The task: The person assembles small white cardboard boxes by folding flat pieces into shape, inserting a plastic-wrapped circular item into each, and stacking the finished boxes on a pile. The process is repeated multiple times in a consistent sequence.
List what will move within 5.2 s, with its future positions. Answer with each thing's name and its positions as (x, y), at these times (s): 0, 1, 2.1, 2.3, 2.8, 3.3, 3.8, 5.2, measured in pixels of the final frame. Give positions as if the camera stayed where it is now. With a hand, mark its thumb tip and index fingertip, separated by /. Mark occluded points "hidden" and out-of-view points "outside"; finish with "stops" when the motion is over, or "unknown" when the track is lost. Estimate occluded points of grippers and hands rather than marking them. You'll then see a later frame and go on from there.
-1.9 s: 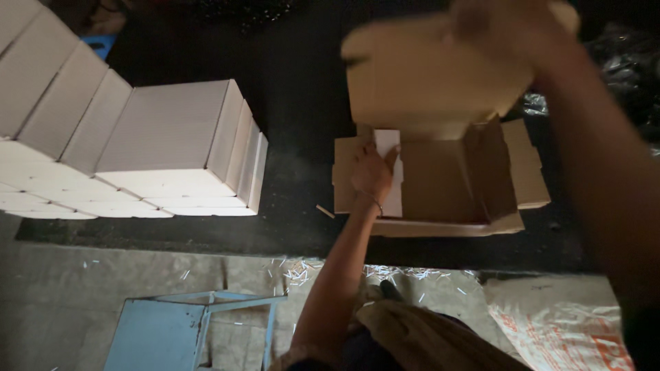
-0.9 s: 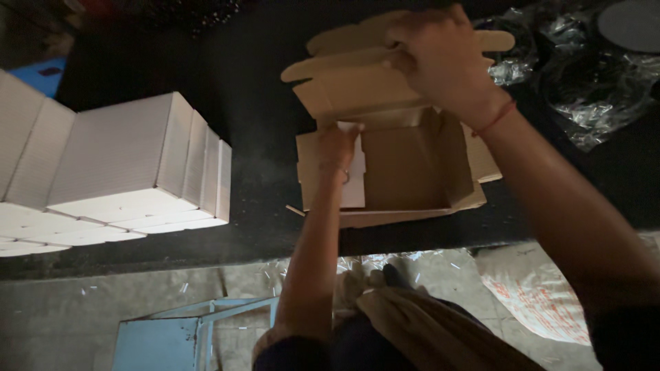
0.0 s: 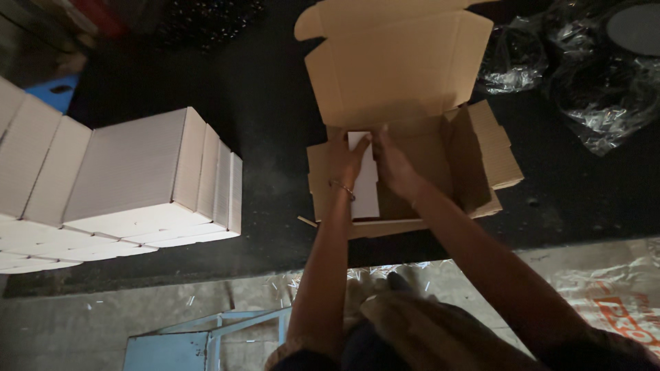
white cardboard mailer box with brown inside: (402, 149) (401, 161) (393, 157) (392, 155) (402, 158) stops
left hand: (370, 135)/(357, 126) (355, 138)/(341, 128) (335, 164)/(325, 147) (346, 163)/(330, 144) (471, 201)/(453, 128) (476, 198)/(461, 139) (437, 171)/(437, 142) (455, 152)/(461, 151)
right hand: (380, 125)/(369, 130) (394, 200)/(401, 196) (386, 205)/(387, 198) (461, 174)/(468, 162) (503, 159)/(488, 159) (482, 171)/(475, 167) (446, 180)/(466, 164) (449, 202)/(473, 190)

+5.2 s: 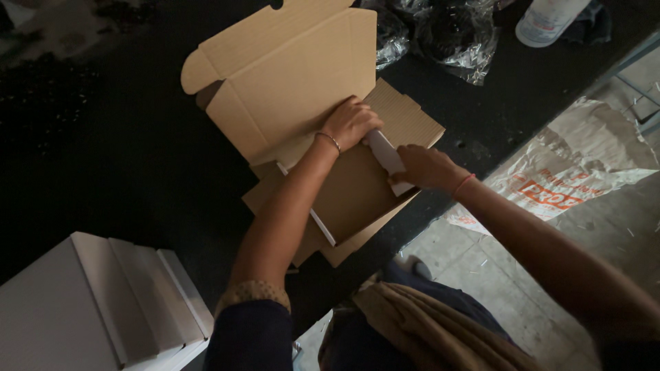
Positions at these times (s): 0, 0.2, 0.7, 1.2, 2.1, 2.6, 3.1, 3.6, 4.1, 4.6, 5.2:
white cardboard mailer box with brown inside: (338, 165) (339, 165) (340, 167) (339, 163) (340, 164) (340, 164) (340, 164) (335, 156) (358, 179) (348, 181) (319, 128)
plastic-wrapped round black item: outside outside outside outside outside (455, 14) (347, 185) (344, 183) hidden hidden hidden
left hand: (371, 133)/(375, 130) (375, 125)/(377, 128) (367, 131)/(375, 131) (359, 136)/(367, 135) (358, 172)/(347, 136) (264, 232)/(238, 224) (264, 207)/(221, 207) (239, 127)/(214, 125) (295, 234)/(301, 212) (358, 249)/(324, 218) (263, 150)/(230, 140)
right hand: (390, 178)/(402, 158) (391, 178)/(401, 158) (404, 160)/(406, 154) (397, 172)/(393, 160) (459, 18)/outside (448, 17)/outside (332, 138)/(320, 126) (337, 63)/(341, 35) (410, 134)/(382, 132) (419, 192)/(392, 160) (348, 71)/(340, 50)

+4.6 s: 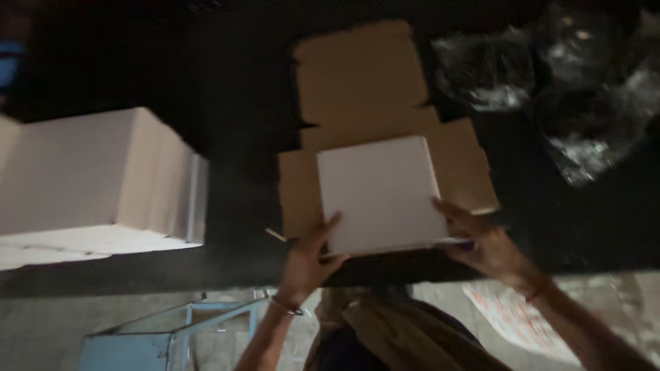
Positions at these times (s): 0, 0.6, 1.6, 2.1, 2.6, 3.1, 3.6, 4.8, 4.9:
white cardboard mailer box with brown inside: (379, 196) (375, 137) (376, 140) (379, 138) (375, 147) (375, 135) (377, 138) (22, 170) (29, 165)
left hand: (351, 258)/(339, 214) (320, 125)/(301, 100) (310, 77)/(300, 100) (316, 80)/(303, 99) (314, 129)/(304, 106) (313, 145)/(311, 140) (347, 139)/(318, 90) (177, 198)/(100, 170) (184, 181)/(127, 158)
right hand: (441, 247)/(437, 202) (442, 97)/(450, 71) (458, 73)/(452, 60) (463, 83)/(461, 63) (457, 117)/(459, 89) (454, 126)/(455, 129) (436, 154)/(449, 139) (168, 83)/(182, 74) (159, 81)/(172, 72)

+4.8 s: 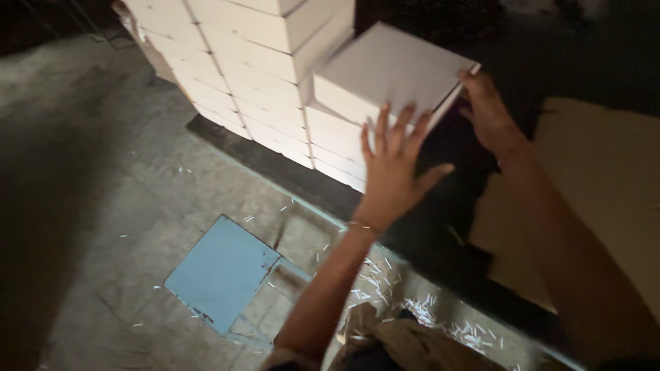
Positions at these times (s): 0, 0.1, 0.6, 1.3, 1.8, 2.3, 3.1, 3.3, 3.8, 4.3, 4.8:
white cardboard mailer box with brown inside: (598, 211) (598, 211) (598, 211) (598, 238) (602, 248) (596, 242) (579, 246) (572, 243) (560, 244) (557, 242) (563, 237)
left hand: (446, 160)/(429, 109) (444, 152)/(436, 111) (411, 143)/(417, 121) (481, 250)/(460, 218) (458, 225)/(455, 217) (475, 234)/(473, 219) (547, 247)/(532, 218) (516, 191)/(511, 183) (517, 197)/(516, 181) (531, 186)/(531, 187) (428, 216)/(437, 221)
right hand: (466, 74)/(461, 74) (461, 70)/(456, 68) (437, 71)/(439, 61) outside outside (657, 322)/(653, 301) (634, 272)/(607, 269) (657, 244)/(631, 243) (615, 234)/(628, 222) (627, 216)/(623, 211) outside

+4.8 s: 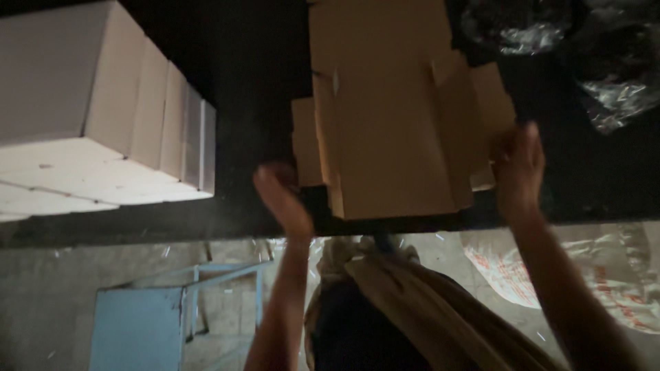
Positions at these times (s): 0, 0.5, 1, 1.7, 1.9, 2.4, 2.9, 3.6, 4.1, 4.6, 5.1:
white cardboard mailer box with brown inside: (390, 118) (397, 121) (396, 118) (389, 118) (388, 122) (386, 121) (391, 121) (396, 124) (391, 125) (373, 120) (370, 116)
left hand: (265, 176)/(282, 173) (375, 226)/(367, 209) (353, 213)/(357, 195) (319, 166)/(291, 144) (322, 172)/(309, 160) (279, 142)/(304, 138) (304, 80)/(331, 82) (343, 111)/(333, 94) (352, 129)/(321, 119) (319, 130)/(303, 111) (324, 111)/(303, 114)
right hand: (533, 127)/(504, 146) (420, 222)/(425, 208) (381, 254)/(375, 200) (384, 246)/(377, 196) (389, 236)/(384, 205) (413, 188)/(401, 183) (415, 192)/(401, 186) (393, 201)/(369, 193) (389, 199)/(376, 192) (375, 196)/(363, 188) (366, 194)/(354, 188)

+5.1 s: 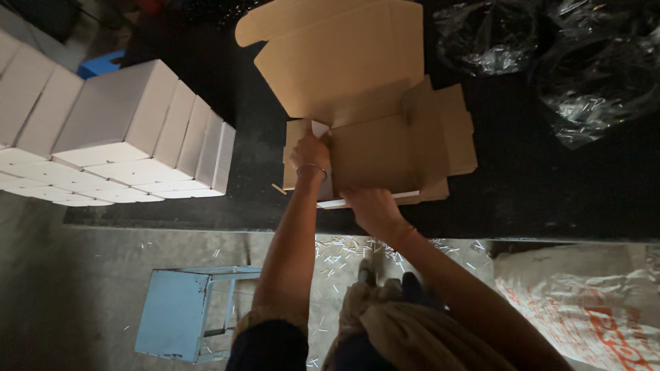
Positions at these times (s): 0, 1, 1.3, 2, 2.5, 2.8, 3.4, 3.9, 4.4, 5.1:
white cardboard mailer box with brown inside: (371, 136) (366, 135) (367, 132) (382, 137) (387, 141) (390, 141) (393, 143) (386, 144) (386, 145) (385, 151)
left hand: (328, 131)/(312, 134) (318, 164)/(307, 151) (334, 163)/(316, 140) (431, 168)/(430, 90) (450, 175)/(442, 102) (451, 182)/(440, 105) (457, 182)/(439, 101) (451, 167)/(447, 121) (430, 120)/(452, 109) (435, 127)/(444, 130)
right hand: (354, 203)/(344, 197) (355, 200)/(346, 194) (361, 200)/(350, 191) (433, 178)/(434, 173) (447, 178)/(447, 172) (470, 175)/(471, 176) (482, 145)/(489, 144) (422, 158)/(436, 157) (429, 167)/(449, 144) (435, 180)/(445, 163)

